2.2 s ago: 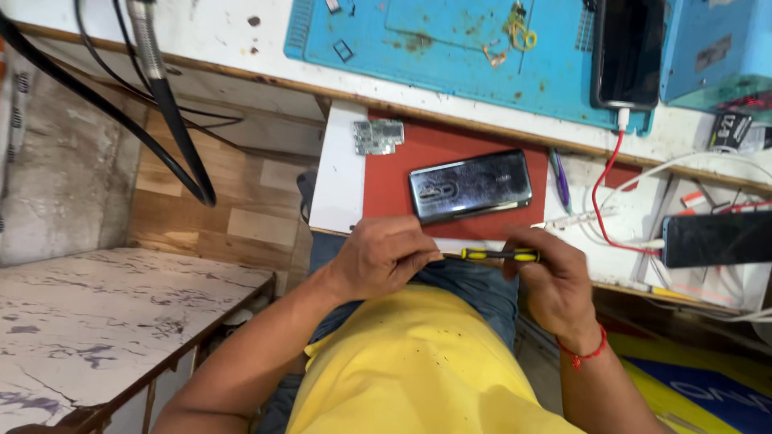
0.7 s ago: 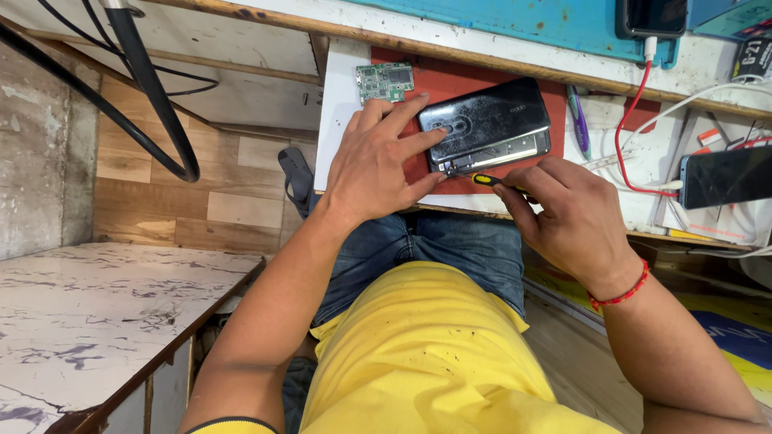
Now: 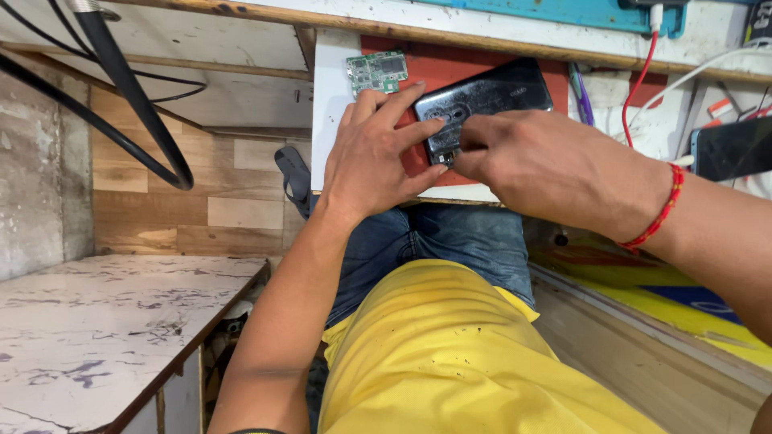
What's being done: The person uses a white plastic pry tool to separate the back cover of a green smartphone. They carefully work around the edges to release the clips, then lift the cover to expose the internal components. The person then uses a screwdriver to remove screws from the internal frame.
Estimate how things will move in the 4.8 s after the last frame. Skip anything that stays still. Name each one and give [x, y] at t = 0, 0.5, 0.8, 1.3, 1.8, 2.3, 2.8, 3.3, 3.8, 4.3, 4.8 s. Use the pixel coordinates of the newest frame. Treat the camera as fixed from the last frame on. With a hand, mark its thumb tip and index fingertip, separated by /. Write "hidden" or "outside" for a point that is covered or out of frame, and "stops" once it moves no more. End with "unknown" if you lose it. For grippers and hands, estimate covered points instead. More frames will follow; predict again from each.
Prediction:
yellow and black screwdriver: [481, 156] [471, 143] hidden hidden hidden [494, 121] [544, 128] [548, 160] [544, 154] [538, 143] [537, 159]
dark green phone back cover: [485, 102] [490, 91] [493, 95] [492, 89] [491, 84] [492, 85] [492, 91] stops
opened smartphone body: [449, 154] [452, 149] [456, 145] [461, 145] [443, 146] [448, 145] [493, 129] [498, 131] [503, 130] stops
left hand: [438, 173]/[442, 125] [442, 168]/[445, 119] [443, 167]/[446, 119] [443, 170]/[445, 120] [442, 166]/[445, 115] [440, 164]/[445, 112] [437, 165]/[439, 126] [438, 170]/[433, 159] [443, 172]/[444, 158] [445, 168]/[442, 156] [446, 169]/[446, 151]
right hand: [492, 179]/[476, 168] [477, 158]/[491, 144] [493, 174]/[486, 162] [483, 161]/[514, 142] [494, 156]/[483, 140] [499, 150]/[482, 131] [512, 152]/[534, 128] [528, 175]/[550, 169] [515, 175]/[543, 176] [526, 150]/[560, 146] [512, 177]/[550, 182]

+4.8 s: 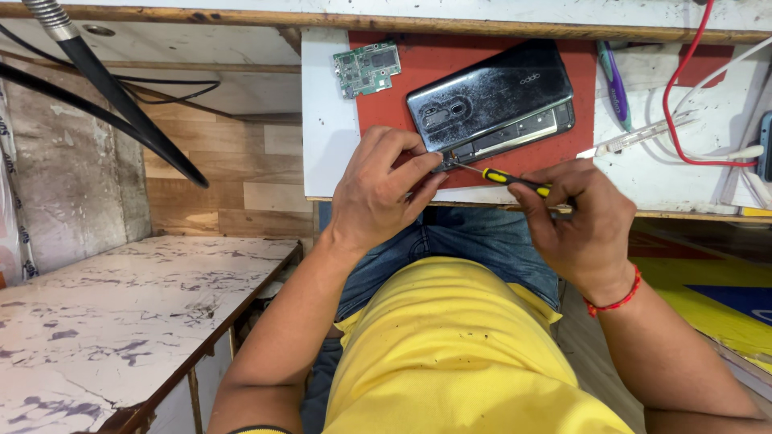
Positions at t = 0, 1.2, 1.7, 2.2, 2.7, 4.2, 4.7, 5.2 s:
yellow and black screwdriver: [519, 182] [623, 168] stops
white pry tool: [639, 135] [639, 135] [639, 121] [538, 165] [519, 176] [509, 180] [519, 142] [497, 198]
right hand: [515, 185]/[556, 193] [638, 183]/[632, 172] [635, 132]/[652, 121] [544, 217]/[528, 145] [489, 171]/[490, 152] [493, 170]/[500, 163] [519, 140]/[516, 138] [481, 179]/[496, 177]

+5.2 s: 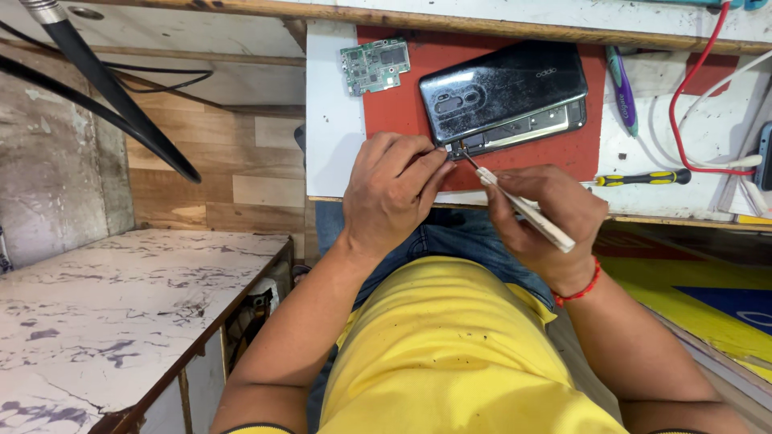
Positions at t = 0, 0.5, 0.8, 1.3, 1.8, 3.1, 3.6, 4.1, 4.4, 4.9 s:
white pry tool: [522, 207] [496, 214] [485, 217] [452, 223] [475, 225] [498, 180] [520, 164] outside outside [506, 179]
right hand: [492, 183]/[508, 181] [471, 185]/[481, 187] [461, 187]/[470, 183] [446, 196]/[449, 204] [462, 202]/[471, 198] [501, 185]/[487, 160] [506, 162]/[507, 152] [751, 28]/[751, 24] outside [504, 187]/[490, 160]

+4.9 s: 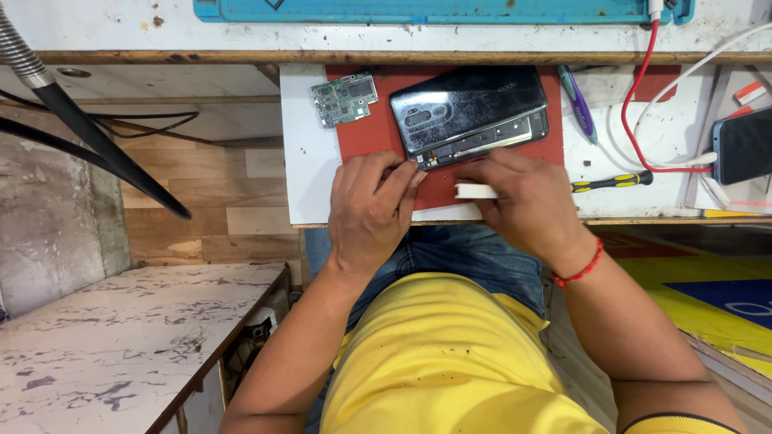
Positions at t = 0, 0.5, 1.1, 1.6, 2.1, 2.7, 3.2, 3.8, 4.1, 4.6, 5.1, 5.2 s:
white pry tool: [478, 190] [447, 187] [700, 13] [568, 150] [521, 169] [514, 164] [511, 150] [589, 200] [552, 215] [559, 223] [547, 216] [548, 215]
dark green phone back cover: [467, 108] [467, 108] [467, 108] [467, 108] [467, 108] [467, 108] [467, 108] [476, 101] [490, 105] [513, 118] outside outside
left hand: [421, 176]/[415, 163] [419, 177]/[413, 162] [418, 178]/[411, 165] [419, 176]/[412, 163] [415, 181]/[411, 166] [422, 179]/[415, 162] [421, 177]/[415, 162] [431, 151]/[414, 98] [437, 159]/[435, 90] [453, 141]/[449, 116] [556, 14]/outside [564, 39]/outside
right hand: [478, 198]/[460, 174] [448, 190]/[457, 178] [690, 32]/[682, 25] [602, 139]/[544, 140] [479, 160]/[485, 156] [462, 161]/[474, 157] [460, 154]/[470, 151] [534, 169]/[555, 169] [513, 177]/[531, 178] [517, 182]/[538, 185] [518, 176]/[532, 176] [518, 174]/[533, 173]

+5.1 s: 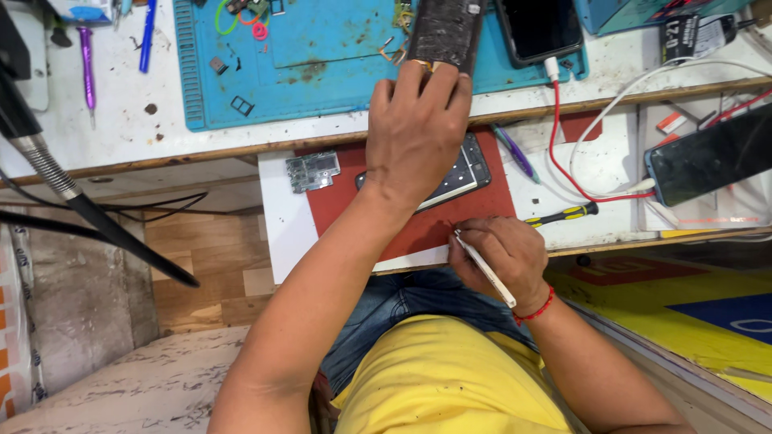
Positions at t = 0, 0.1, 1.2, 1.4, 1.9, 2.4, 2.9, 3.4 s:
white pry tool: [484, 268] [484, 267] [544, 199] [555, 188] stops
dark green phone back cover: [444, 34] [443, 32] [435, 56] [434, 55] [420, 52] [420, 52] [423, 39] [424, 59]
opened smartphone body: [454, 175] [454, 175] [417, 188] [408, 193] [418, 185] stops
left hand: [456, 100]/[461, 72] [468, 118]/[459, 75] [398, 231]/[370, 189] [397, 232]/[370, 190] [397, 229]/[371, 191] [403, 185]/[383, 158] [431, 111]/[395, 61] [386, 122]/[380, 56]
right hand: [455, 233]/[463, 234] [454, 232]/[463, 231] [463, 135]/[452, 91] [422, 120]/[422, 87] [584, 69]/[587, 57] [578, 65]/[585, 60] [583, 73]/[591, 74] [577, 76]/[582, 78]

